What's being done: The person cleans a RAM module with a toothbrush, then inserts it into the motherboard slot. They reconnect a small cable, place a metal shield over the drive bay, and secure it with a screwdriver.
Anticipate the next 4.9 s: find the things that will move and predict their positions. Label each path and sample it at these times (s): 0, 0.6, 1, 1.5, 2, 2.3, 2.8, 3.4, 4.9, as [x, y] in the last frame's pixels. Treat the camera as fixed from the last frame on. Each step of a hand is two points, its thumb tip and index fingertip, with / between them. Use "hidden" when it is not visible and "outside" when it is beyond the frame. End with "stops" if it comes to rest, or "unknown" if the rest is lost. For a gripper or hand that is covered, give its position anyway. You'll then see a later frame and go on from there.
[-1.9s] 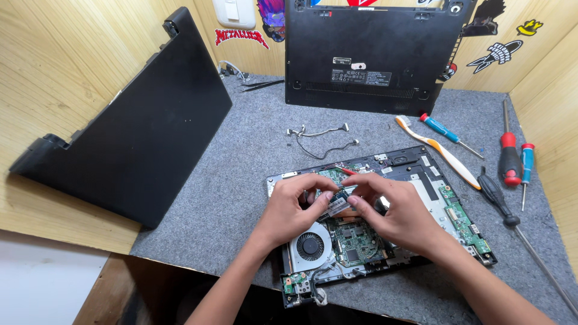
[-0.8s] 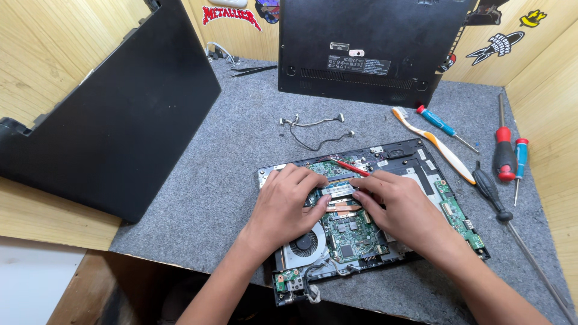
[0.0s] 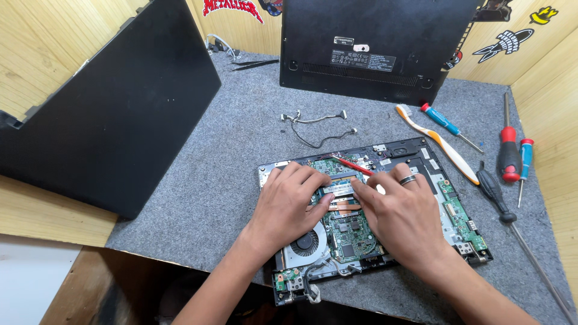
left hand: [328, 196]/[330, 183] [328, 197]/[325, 183] [329, 196]/[325, 179] [329, 194]/[325, 176] [330, 195]/[324, 175] [330, 196]/[323, 175] [331, 196]/[325, 176] [324, 196]/[327, 177] [310, 177]/[312, 166]
right hand: [359, 192]/[354, 185] [362, 193]/[356, 180] [365, 195]/[359, 186] [358, 188]/[344, 163] [357, 191]/[347, 173] [357, 193]/[344, 170] [357, 189]/[341, 169] [357, 187]/[348, 168] [368, 167]/[362, 154]

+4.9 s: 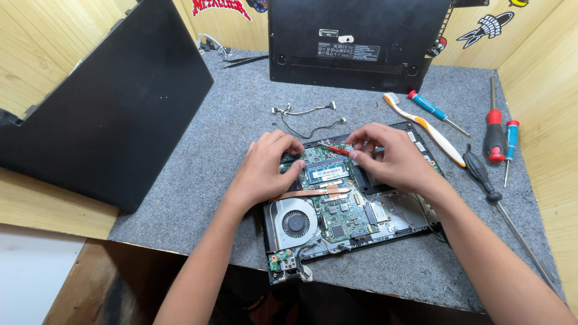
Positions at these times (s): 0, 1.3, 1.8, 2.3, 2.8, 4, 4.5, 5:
small gray cable with white connectors: [306, 112] [321, 108] [318, 72] [371, 120] [391, 99] [382, 170] [365, 197] [361, 196]
left hand: [300, 165]/[301, 155] [307, 113]/[303, 112] [308, 88]/[308, 85] [359, 119]/[363, 110] [350, 120]/[352, 91] [362, 159]/[370, 137] [356, 193]/[356, 170] [354, 195]/[356, 170]
right hand: [354, 153]/[349, 141] [409, 121]/[405, 113] [373, 135]/[379, 96] [388, 123]/[380, 118] [430, 100]/[417, 102] [383, 168]/[378, 168] [371, 196]/[370, 199] [372, 195]/[371, 199]

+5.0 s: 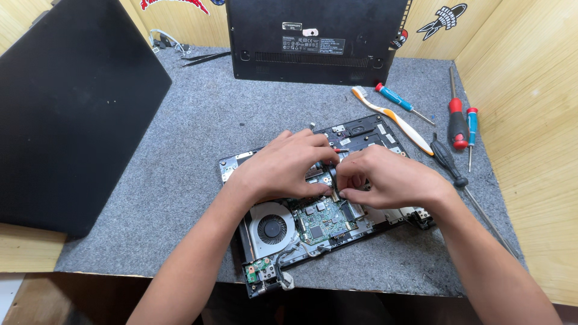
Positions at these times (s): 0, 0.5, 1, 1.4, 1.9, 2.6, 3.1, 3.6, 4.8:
small gray cable with white connectors: [337, 194] [335, 195] [331, 193] [333, 194] [332, 194] [332, 195] [328, 196] [344, 198] [408, 165]
left hand: [330, 194]/[330, 168] [331, 194]/[329, 168] [331, 194]/[328, 167] [331, 194]/[327, 166] [330, 192]/[325, 166] [329, 193]/[324, 165] [327, 193]/[326, 165] [323, 193]/[324, 166] [394, 186]/[393, 187]
right hand: [347, 193]/[347, 196] [347, 192]/[349, 194] [339, 192]/[343, 195] [342, 193]/[344, 196] [341, 193]/[339, 195] [340, 194]/[344, 194] [334, 197]/[337, 198] [353, 169]/[348, 170] [411, 113]/[414, 118]

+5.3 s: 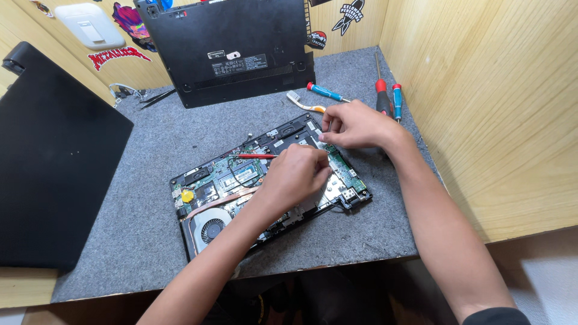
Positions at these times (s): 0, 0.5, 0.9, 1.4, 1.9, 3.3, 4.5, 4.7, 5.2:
small gray cable with white connectors: [326, 147] [329, 149] [329, 149] [329, 150] [328, 148] [280, 184] [273, 183] stops
open laptop chassis with motherboard: [269, 188] [269, 188] [269, 188] [269, 188] [269, 188] [269, 188] [257, 187] stops
left hand: [323, 170]/[321, 173] [327, 169]/[327, 171] [327, 169]/[329, 170] [327, 169]/[328, 170] [324, 169]/[326, 166] [271, 184]/[270, 180] [272, 222]/[268, 195] [272, 224]/[268, 195] [265, 210]/[267, 191]
right hand: [323, 138]/[326, 133] [330, 147]/[329, 140] [330, 147]/[330, 141] [331, 145]/[330, 140] [331, 145]/[326, 136] [297, 188]/[291, 184] [291, 182]/[284, 183] [287, 181]/[282, 180] [282, 188]/[286, 190]

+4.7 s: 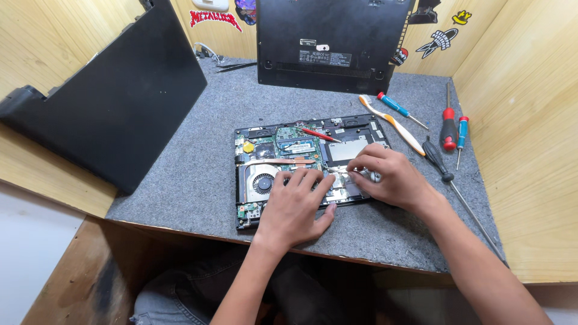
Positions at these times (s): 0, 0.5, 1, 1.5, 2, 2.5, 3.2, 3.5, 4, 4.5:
left hand: [330, 207]/[333, 180] [329, 192]/[334, 176] [341, 175]/[337, 173] [326, 167]/[326, 165] [337, 172]/[338, 173] [331, 167]/[335, 170] [337, 175]/[339, 174] [333, 177]/[340, 174] [333, 185]/[339, 179] [331, 186]/[336, 182]
right hand: [352, 173]/[349, 170] [347, 177]/[350, 180] [350, 169]/[347, 174] [360, 159]/[352, 149] [350, 173]/[341, 165] [359, 171]/[348, 168] [348, 173]/[349, 172] stops

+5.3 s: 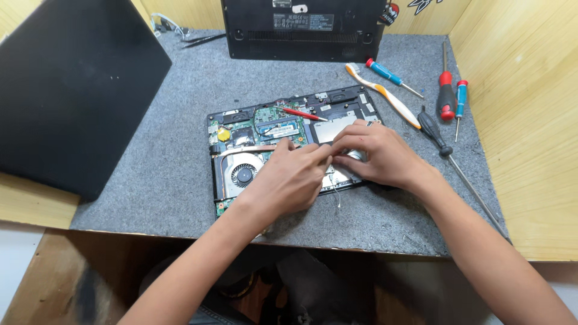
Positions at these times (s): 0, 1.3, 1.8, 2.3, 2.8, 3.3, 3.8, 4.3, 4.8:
left hand: [319, 172]/[320, 166] [248, 140]/[256, 134] [240, 140]/[246, 134] [233, 141]/[239, 135] [234, 142]/[241, 138] stops
right hand: [334, 159]/[332, 155] [334, 158]/[332, 158] [333, 163]/[331, 160] [341, 183]/[320, 186] [348, 162]/[336, 163] [343, 167]/[331, 169] [344, 165]/[332, 167] [342, 164]/[331, 168] [340, 167]/[333, 173]

